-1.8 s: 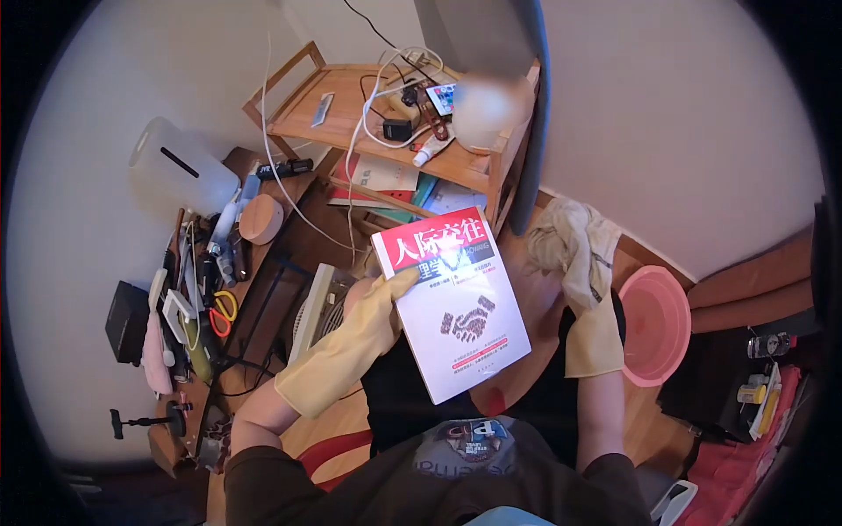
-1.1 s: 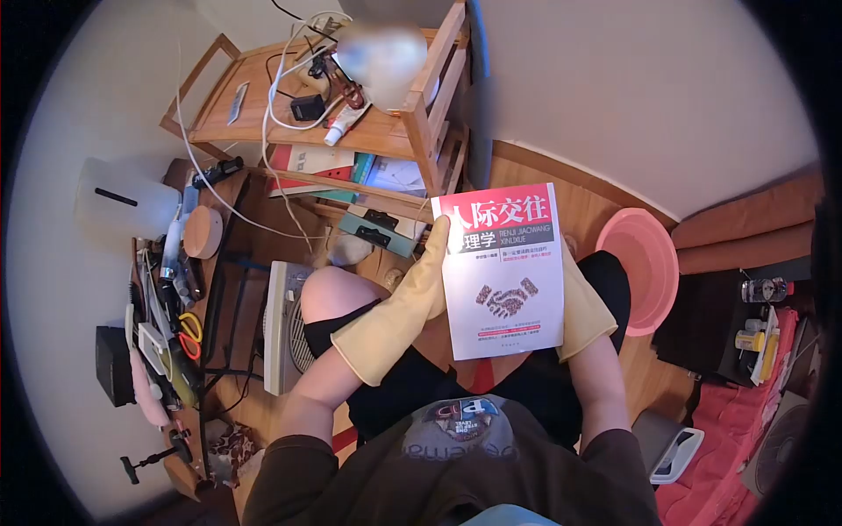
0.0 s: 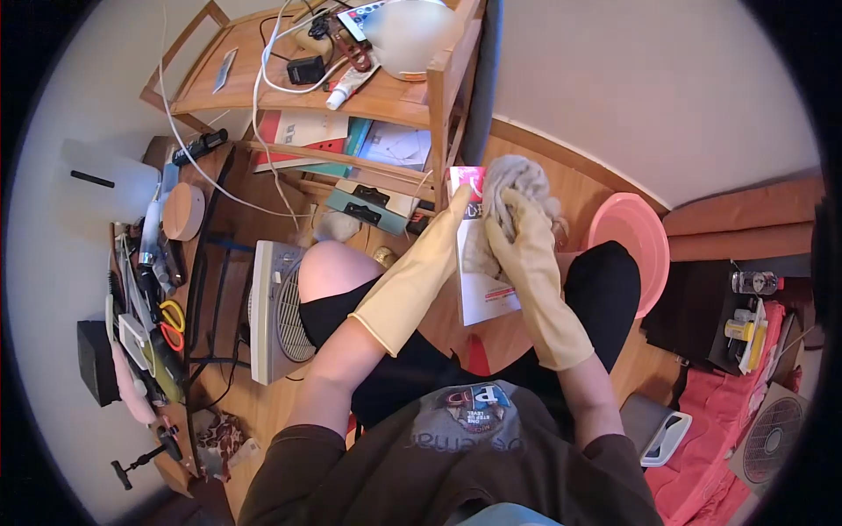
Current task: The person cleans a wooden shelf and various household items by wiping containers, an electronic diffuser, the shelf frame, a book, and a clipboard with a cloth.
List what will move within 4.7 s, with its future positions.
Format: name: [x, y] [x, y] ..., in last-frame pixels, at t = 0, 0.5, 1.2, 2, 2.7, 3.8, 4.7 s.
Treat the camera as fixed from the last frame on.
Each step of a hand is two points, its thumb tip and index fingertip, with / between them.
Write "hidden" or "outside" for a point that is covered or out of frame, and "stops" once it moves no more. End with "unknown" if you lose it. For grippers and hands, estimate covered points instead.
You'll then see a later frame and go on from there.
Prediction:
red and white paperback book: [484, 250] [500, 214] [474, 199] [496, 256] [493, 255] [349, 225] [312, 132]
gray striped cleaning cloth: [516, 204] [502, 260] [492, 231] [528, 234] [561, 236] [537, 258] [519, 253]
left hand: [469, 183]/[501, 192] [468, 174]/[510, 187] [466, 194]/[486, 199] [497, 220]/[472, 201] [469, 244]/[482, 239] [304, 221]/[317, 191] [270, 98]/[261, 99]
right hand: [490, 226]/[506, 196] [476, 302]/[473, 286] [478, 254]/[503, 226] [512, 257]/[521, 241] [559, 225]/[550, 213] [567, 228]/[554, 224] [541, 225]/[539, 222]

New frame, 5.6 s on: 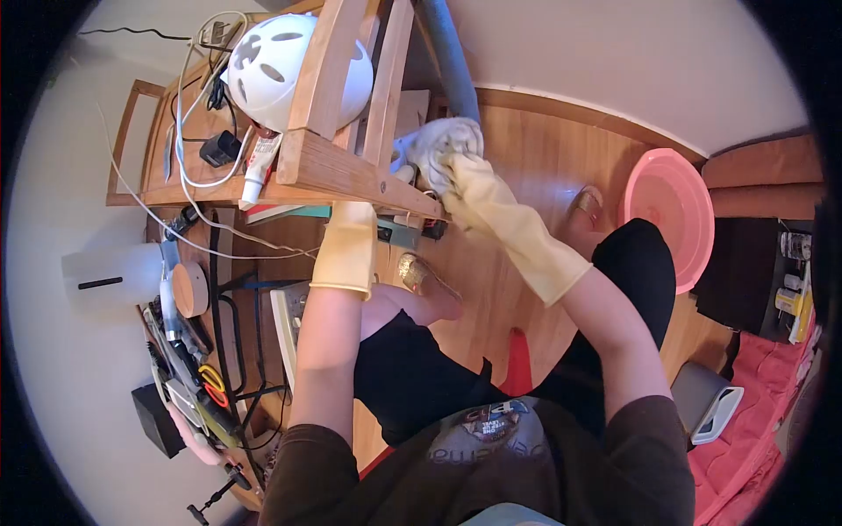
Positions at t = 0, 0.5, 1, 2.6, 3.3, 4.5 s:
gray striped cleaning cloth: [442, 153] [509, 235] [510, 217] [511, 212] [506, 216] [523, 208]
white printed paper packet: [408, 121] [403, 126] [398, 124] [377, 140] hidden hidden
left hand: [400, 164]/[398, 150] [449, 181]/[411, 140] [448, 197]/[405, 140] [332, 122]/[319, 120] [335, 136]/[327, 135] [401, 149]/[371, 146]
right hand: [446, 193]/[444, 168] [496, 227]/[505, 205] [498, 196]/[509, 180] [493, 196]/[495, 179] [489, 203]/[495, 184] [509, 192]/[511, 183]

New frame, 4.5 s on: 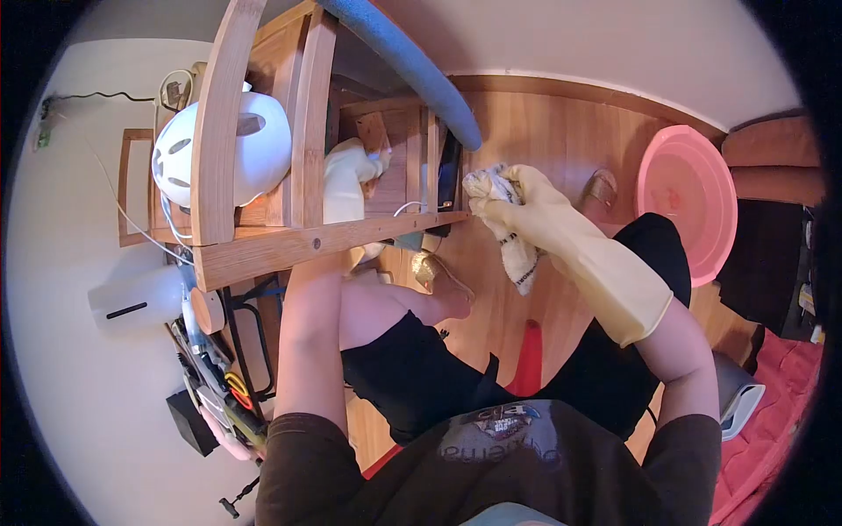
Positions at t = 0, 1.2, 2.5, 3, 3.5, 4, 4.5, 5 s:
gray striped cleaning cloth: [504, 221] [406, 111] hidden [343, 254] [459, 279] [465, 330] [324, 258] [475, 289]
left hand: [388, 157]/[361, 155] [363, 163]/[364, 157] [257, 227]/[264, 214] [224, 260]/[227, 245] [282, 230]/[293, 222] [397, 254]/[398, 250] [404, 230]/[411, 233] [366, 269]/[372, 261]
right hand: [485, 207]/[491, 193] [391, 141]/[377, 120] [357, 294]/[342, 278] [368, 265]/[356, 254] [472, 278]/[456, 254] [456, 317]/[444, 294] [343, 272]/[332, 254] [475, 281]/[461, 262]

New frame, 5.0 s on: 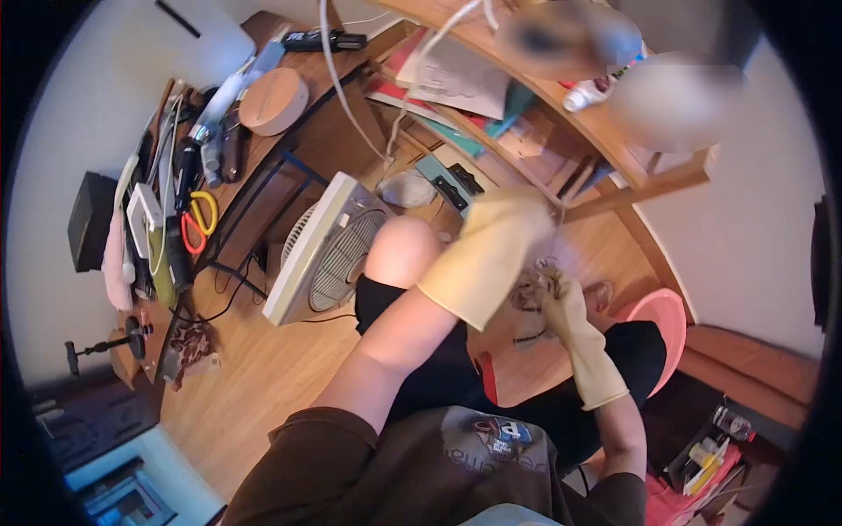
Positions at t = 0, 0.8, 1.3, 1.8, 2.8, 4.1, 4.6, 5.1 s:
gray striped cleaning cloth: [533, 296] [585, 307] [585, 304] [587, 304] [586, 302] [586, 300] [606, 307] [587, 333]
stack of white and blue clipboards: [454, 180] [459, 195] [445, 167] [445, 178] [463, 198] [339, 208] [442, 284] [421, 337]
left hand: [537, 220]/[526, 216] [478, 205]/[491, 204] [465, 167]/[471, 169] [460, 175]/[456, 176] [450, 192]/[430, 177] [175, 323]/[168, 263] [225, 396]/[256, 333] [257, 452]/[266, 387]
right hand: [540, 290]/[538, 269] [594, 307]/[598, 287] [595, 304]/[599, 283] [590, 296]/[593, 277] [590, 288]/[593, 272] [586, 291]/[592, 274] [607, 297]/[609, 286] [601, 313]/[602, 303]

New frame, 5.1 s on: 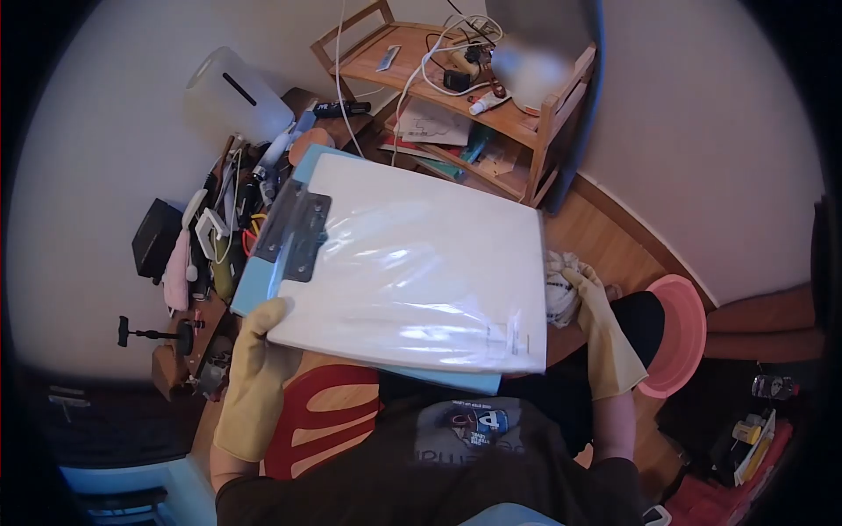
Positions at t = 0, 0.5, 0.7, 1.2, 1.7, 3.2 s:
gray striped cleaning cloth: [560, 289] hidden hidden hidden hidden [597, 207]
stack of white and blue clipboards: [401, 267] [551, 227] [590, 224] [609, 211] [587, 218] [553, 258]
left hand: [278, 304]/[296, 281] [499, 252]/[498, 199] [564, 226]/[567, 185] [568, 137]/[600, 156] [526, 186]/[569, 187] [564, 242]/[569, 220]
right hand: [567, 268]/[569, 262] [609, 279]/[604, 271] [621, 273]/[618, 266] [619, 269]/[618, 264] [607, 278]/[608, 275] [588, 210]/[603, 199]

